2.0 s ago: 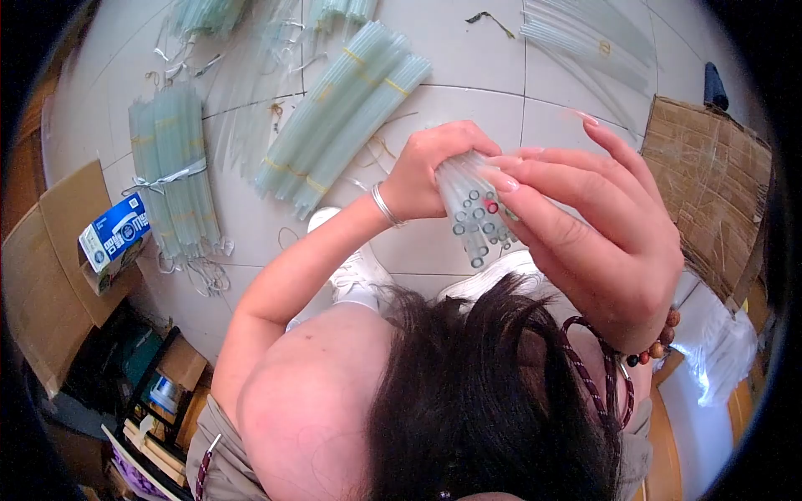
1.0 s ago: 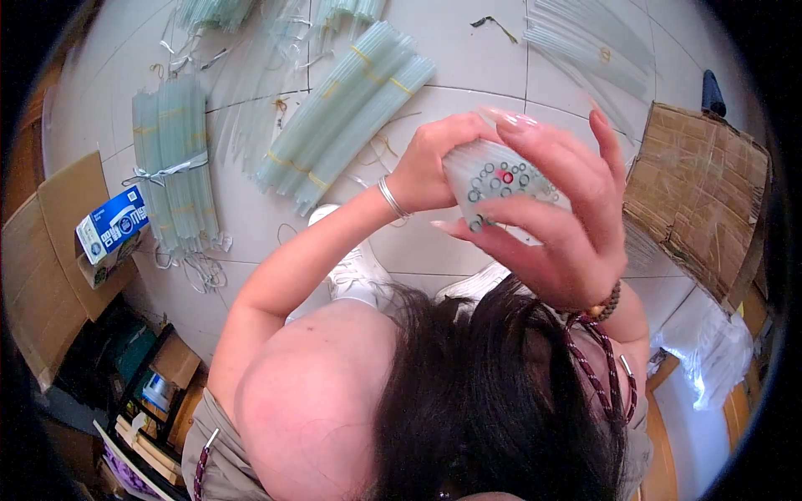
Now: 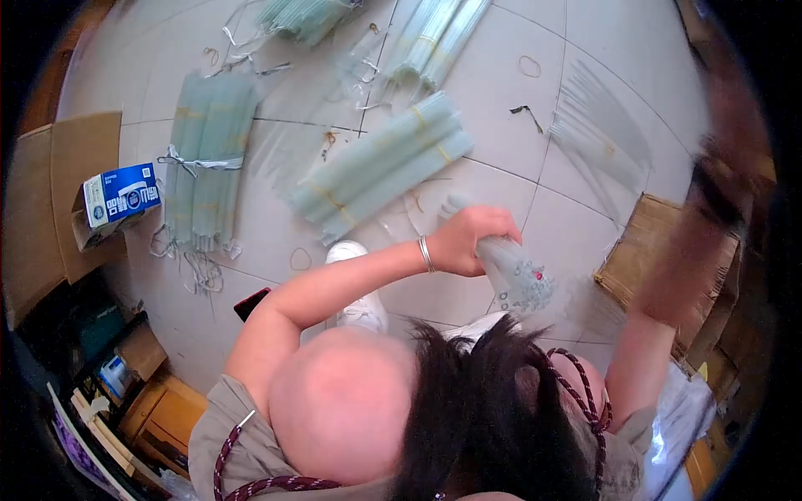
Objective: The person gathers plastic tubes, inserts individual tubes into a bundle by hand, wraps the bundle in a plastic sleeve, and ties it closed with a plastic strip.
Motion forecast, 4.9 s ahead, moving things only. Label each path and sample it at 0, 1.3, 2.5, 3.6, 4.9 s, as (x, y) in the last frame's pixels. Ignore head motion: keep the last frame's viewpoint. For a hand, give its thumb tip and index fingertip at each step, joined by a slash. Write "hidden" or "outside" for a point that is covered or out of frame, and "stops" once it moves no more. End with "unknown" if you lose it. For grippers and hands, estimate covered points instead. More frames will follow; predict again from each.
bundle of clear plastic tubes: (506, 266) (499, 265) (497, 268) (498, 282) (497, 269)
red-tipped clear tube: (536, 273) hidden hidden (513, 304) hidden
few clear plastic tubes: hidden hidden hidden (552, 236) (566, 290)
right hand: (704, 43)/(699, 36) (540, 280)/(529, 252) (524, 280)/(520, 257) (508, 255)/(496, 227) (542, 287)/(527, 271)

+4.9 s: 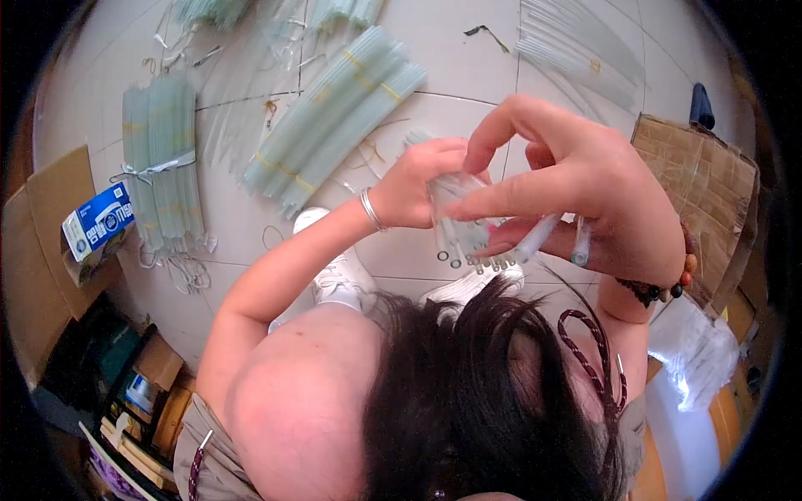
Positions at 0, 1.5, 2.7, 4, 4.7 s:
bundle of clear plastic tubes: (461, 213) (446, 165) (449, 181) (447, 191) (445, 190)
red-tipped clear tube: hidden (433, 168) (434, 196) (428, 225) (445, 219)
few clear plastic tubes: (539, 234) (677, 220) hidden (631, 107) outside
left hand: (464, 209)/(480, 180) (480, 147)/(462, 125) (475, 158)/(475, 134) (472, 169)/(477, 147) (467, 167)/(466, 155)
right hand: (505, 233)/(463, 211) (675, 206)/(607, 191) (627, 107)/(631, 106) (599, 102)/(602, 75) unknown

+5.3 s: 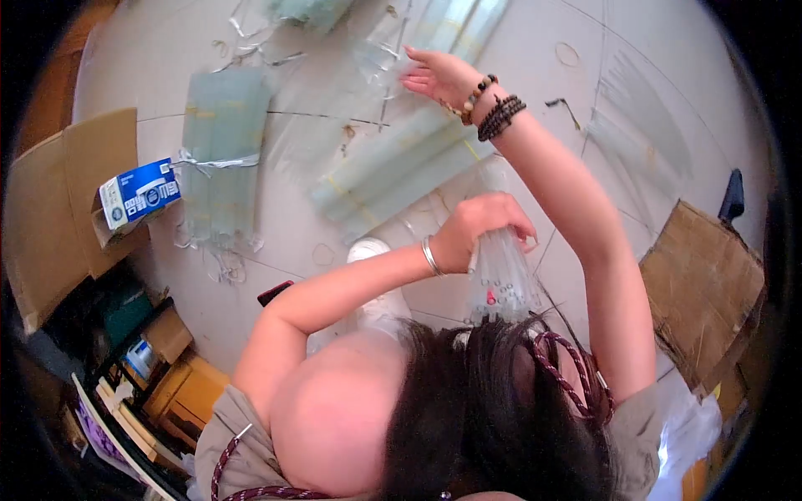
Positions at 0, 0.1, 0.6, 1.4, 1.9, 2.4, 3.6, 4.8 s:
bundle of clear plastic tubes: (500, 266) (501, 267) (530, 254) (542, 259) (543, 253) (548, 246) (538, 251) (532, 259)
red-tipped clear tube: (491, 296) (492, 291) (521, 266) (551, 269) (557, 255) (560, 240) hidden (585, 253)
few clear plastic tubes: hidden hidden hidden hidden hidden (709, 359) (643, 287) outside
left hand: (523, 244)/(526, 233) (526, 242)/(531, 232) (546, 247)/(551, 227) (559, 262)/(566, 233) (558, 254)/(563, 223) (549, 251)/(552, 218) (548, 256)/(555, 221) (533, 259)/(538, 233)
right hand: (406, 49)/(408, 65) (420, 46)/(426, 64) (626, 266)/(634, 250) (601, 307)/(604, 298) (595, 301)/(606, 292) unknown

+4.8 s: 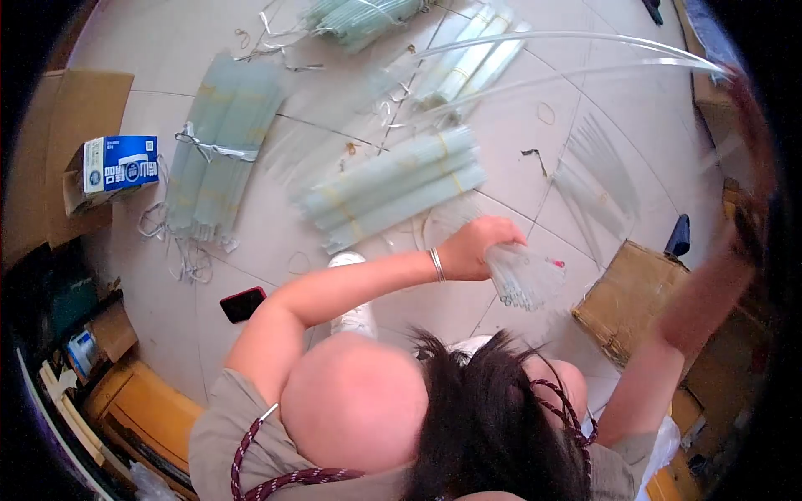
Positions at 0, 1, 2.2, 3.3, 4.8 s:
bundle of clear plastic tubes: (514, 268) (504, 255) (502, 265) (503, 286) (493, 295)
red-tipped clear tube: (556, 263) (550, 247) (521, 255) (526, 293) (555, 307)
few clear plastic tubes: (576, 56) (423, 76) hidden hidden hidden
left hand: (514, 268)/(520, 247) (499, 251)/(504, 231) (509, 261)/(509, 249) (513, 280)/(514, 267) (506, 290)/(513, 267)
right hand: (712, 76)/(702, 69) (462, 31)/(451, 34) (577, 290)/(582, 279) (565, 305)/(561, 286) (533, 304)/(532, 283)

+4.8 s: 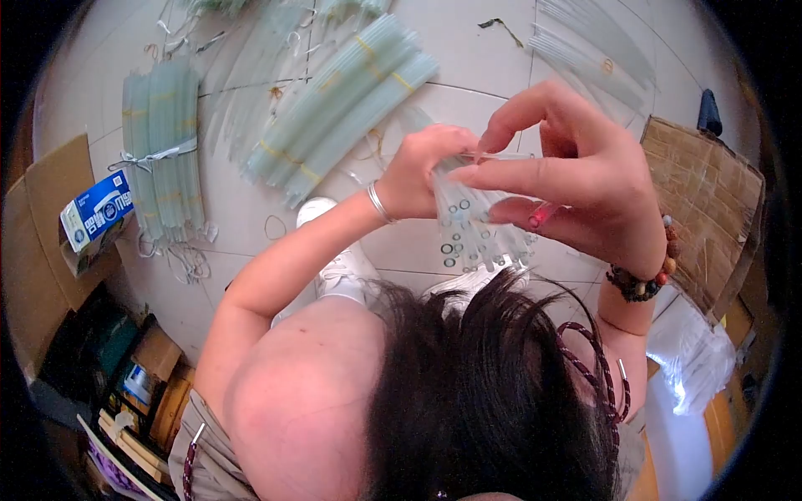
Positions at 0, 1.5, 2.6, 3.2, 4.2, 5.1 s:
bundle of clear plastic tubes: (464, 208) (441, 191) (450, 191) (452, 190) (448, 186) (476, 186)
red-tipped clear tube: (539, 215) hidden hidden (707, 163) hidden hidden
clear plastic tube: hidden (586, 79) (595, 66) (680, 120) (665, 123) hidden
left hand: (482, 197)/(483, 161) (490, 183)/(467, 171) (460, 154)/(467, 159) (483, 176)/(470, 159) (473, 172)/(470, 161) (478, 182)/(474, 152)
right hand: (499, 215)/(474, 176) (590, 79)/(591, 74) (584, 51)/(592, 48) (672, 141)/(689, 115) (655, 92)/(661, 68) (579, 106)/(578, 68)

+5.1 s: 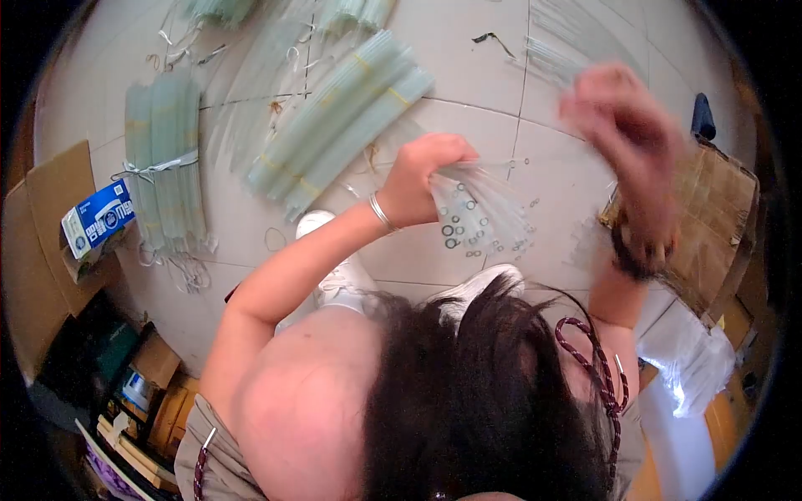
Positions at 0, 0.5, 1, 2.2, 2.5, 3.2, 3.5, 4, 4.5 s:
bundle of clear plastic tubes: (469, 200) (480, 185) (477, 182) (390, 164) (372, 162) (450, 196) (467, 209) (470, 224) (471, 219)
red-tipped clear tube: hidden (560, 299) (561, 325) hidden hidden hidden hidden hidden hidden
left hand: (471, 197)/(467, 168) (492, 183)/(482, 155) (494, 199)/(482, 162) (387, 160)/(376, 151) (375, 150)/(363, 145) (464, 183)/(455, 166) (495, 193)/(489, 178) (491, 205)/(486, 179) (490, 197)/(486, 170)
right hand: (564, 124)/(563, 87) (493, 225)/(497, 173) (491, 247)/(488, 229) outside outside (508, 87)/(481, 55) (531, 194)/(517, 170) (522, 219)/(507, 198) (517, 205)/(500, 185)

